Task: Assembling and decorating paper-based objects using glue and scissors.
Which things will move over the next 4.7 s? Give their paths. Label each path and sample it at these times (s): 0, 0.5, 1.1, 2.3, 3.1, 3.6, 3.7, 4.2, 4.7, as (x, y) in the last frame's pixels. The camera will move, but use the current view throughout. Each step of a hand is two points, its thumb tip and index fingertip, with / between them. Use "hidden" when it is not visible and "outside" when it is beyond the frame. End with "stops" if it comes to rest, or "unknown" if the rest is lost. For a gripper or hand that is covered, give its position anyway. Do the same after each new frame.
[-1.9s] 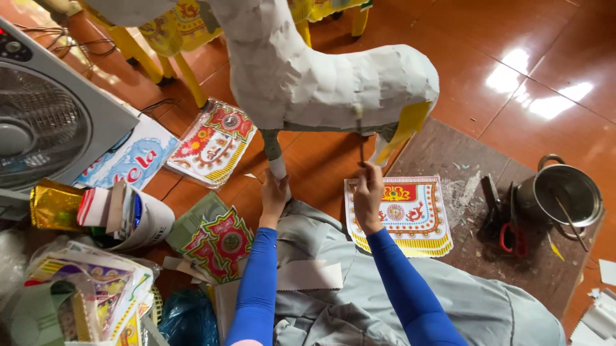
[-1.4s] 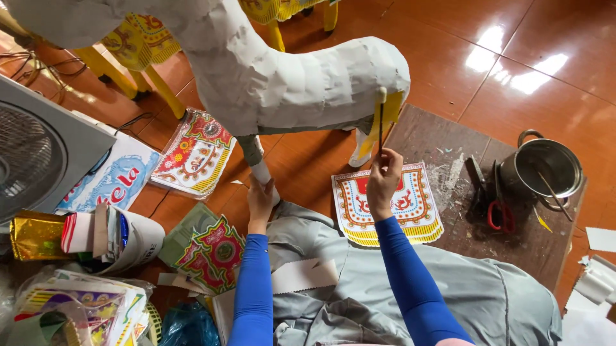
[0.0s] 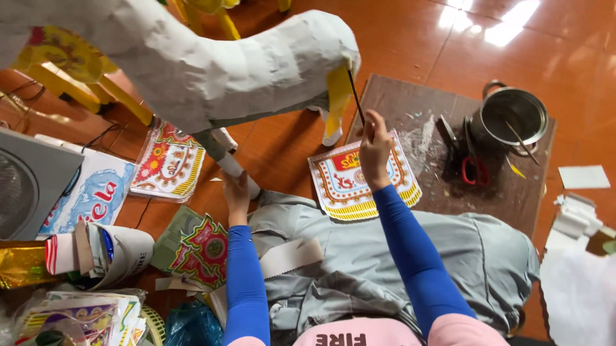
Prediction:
thin glue brush: (356, 96) (506, 129) (505, 140) stops
green paper scrap: hidden hidden hidden (501, 191) (365, 180) (370, 183) (370, 185) (370, 181) (367, 171)
left hand: (245, 170)/(223, 164) (324, 194)/(323, 187) (412, 304)/(398, 299) (401, 241)/(396, 251) (350, 167)/(352, 164) (372, 176)/(368, 156) (373, 177)/(368, 154) (373, 174)/(370, 153) (350, 166)/(348, 158)
right hand: (369, 122)/(368, 112) (499, 152)/(503, 141) outside (499, 201)/(512, 181) (372, 197)/(378, 178) (374, 192)/(380, 179) (379, 197)/(388, 186) (361, 228)/(367, 203) (362, 220)/(363, 217)

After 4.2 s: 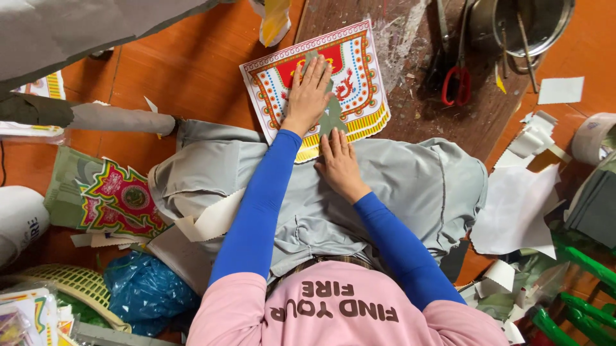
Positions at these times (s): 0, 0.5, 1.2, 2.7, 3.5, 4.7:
green paper scrap: (329, 106) (326, 96) (338, 109) (311, 145) (328, 166) (199, 31)
ornate paper saddle sheet with green patch: (318, 90) (318, 90) (342, 95) (320, 148) (308, 152) (194, 8)
left hand: (333, 93)/(330, 63) (303, 87)/(300, 76) (261, 145)/(264, 138) (256, 146)/(245, 130) (290, 147)/(290, 143) outside
right hand: (316, 164)/(323, 134) (317, 157)/(319, 153) (330, 155)/(330, 150) (284, 160)/(293, 160) (325, 159)/(328, 136) outside

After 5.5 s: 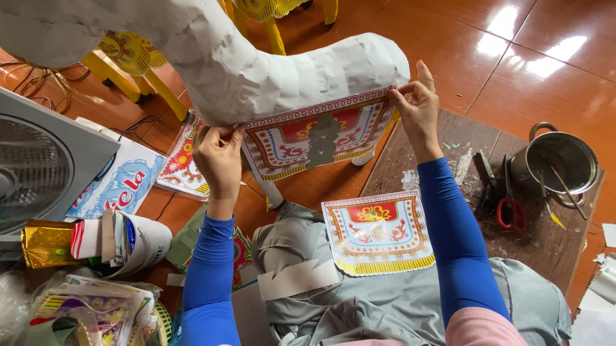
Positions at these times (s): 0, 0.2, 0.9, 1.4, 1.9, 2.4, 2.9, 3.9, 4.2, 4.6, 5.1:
green paper scrap: (323, 140) (324, 142) (325, 151) (328, 150) (327, 152) (323, 157) (319, 144) (319, 142) (308, 143) (377, 185) (460, 234)
ornate paper saddle sheet with green patch: (318, 136) (319, 137) (312, 135) (313, 133) (312, 136) (309, 136) (309, 135) (308, 134) (331, 138) (280, 214) (465, 228)
left hand: (244, 129)/(232, 138) (244, 126)/(230, 133) (358, 71)/(331, 54) (357, 71)/(332, 53) (356, 72)/(332, 56) (361, 81)/(342, 47) (265, 204)/(263, 196) (264, 236)/(263, 230) (265, 236)/(264, 232) (262, 227)/(249, 211) (302, 232)/(295, 220)
right hand: (389, 91)/(394, 97) (391, 91)/(395, 96) (392, 93)/(397, 98) (408, 89)/(419, 71) (390, 91)/(422, 60) (392, 118)/(403, 100) (387, 103)/(392, 86) (386, 100)/(390, 104) (356, 167)/(358, 167) (348, 282)/(352, 285) (559, 270)/(558, 263)

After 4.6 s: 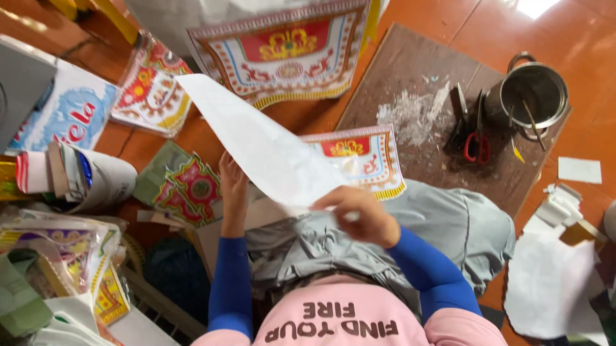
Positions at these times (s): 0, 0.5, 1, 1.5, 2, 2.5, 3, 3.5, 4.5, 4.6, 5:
green paper scrap: (372, 118) (446, 170) (421, 181) (400, 178) (418, 185) (431, 190) (441, 183) (446, 184) stops
ornate paper saddle sheet with green patch: (265, 149) (452, 164) (427, 176) (404, 178) (421, 182) (441, 184) (458, 177) (473, 182) stops
ornate paper saddle sheet: (358, 163) (358, 163) (341, 176) (324, 176) (192, 189) (132, 140) hidden hidden hidden hidden hidden
small round white tub: hidden (612, 243) (612, 243) (612, 243) (612, 243) (612, 243) (612, 243) (612, 243) outside outside outside
left hand: (246, 164)/(232, 147) (288, 170)/(281, 158) (308, 156)/(300, 148) (306, 155)/(288, 147) (154, 188)/(154, 180) (73, 127)/(67, 109) unknown
right hand: (335, 212)/(338, 213) (537, 200)/(538, 193) (492, 199)/(489, 193) (472, 192)/(474, 186) (482, 206)/(486, 202) (477, 208)/(486, 200) (495, 207)/(504, 203) (549, 284)/(566, 288) (587, 276)/outside (578, 279)/outside (574, 279)/outside

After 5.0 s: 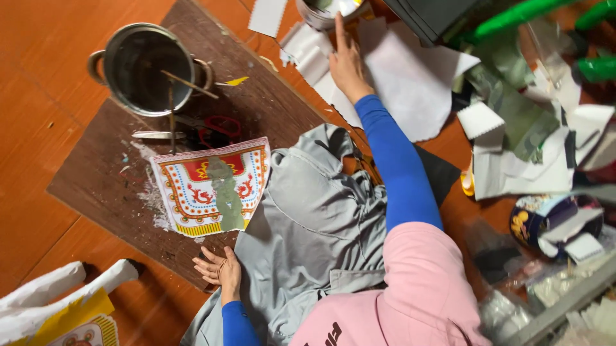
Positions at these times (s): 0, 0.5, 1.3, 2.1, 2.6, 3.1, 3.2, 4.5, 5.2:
white-backed scalloped paper cutout: (409, 82) (401, 87) (439, 90) (406, 116) stops
small round white tub: (330, 10) hidden hidden (344, 27) stops
bunch of white and green paper offcuts: (515, 139) (515, 139) (515, 139) (515, 139) (515, 139) (515, 139) (515, 139) (538, 151) (566, 150)
right hand: (334, 54)/(341, 14) (356, 102)/(369, 85) (430, 113)/(429, 110) (436, 16)/(410, 17) unknown

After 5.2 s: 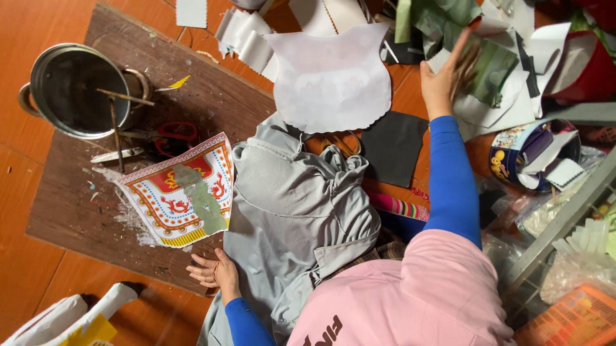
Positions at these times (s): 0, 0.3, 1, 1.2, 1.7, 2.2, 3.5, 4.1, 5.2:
white-backed scalloped paper cutout: (330, 80) (330, 80) (312, 76) (323, 54) (302, 67) (277, 112) hidden hidden hidden
bunch of white and green paper offcuts: (491, 82) (445, 86) (445, 86) (445, 86) (445, 86) hidden hidden hidden hidden
left hand: (215, 247)/(188, 256) (214, 248)/(187, 257) (218, 245)/(190, 255) (219, 246)/(190, 256) (225, 260)/(203, 265) (301, 220)/(297, 216) outside outside outside
right hand: (421, 64)/(468, 36) (408, 53)/(424, 37) (321, 123)/(311, 101) (361, 72)/(355, 63) (329, 92)/(307, 70) (234, 243)/(216, 253) (265, 253)/(265, 255) (264, 253)/(263, 255) (264, 265)/(264, 264)

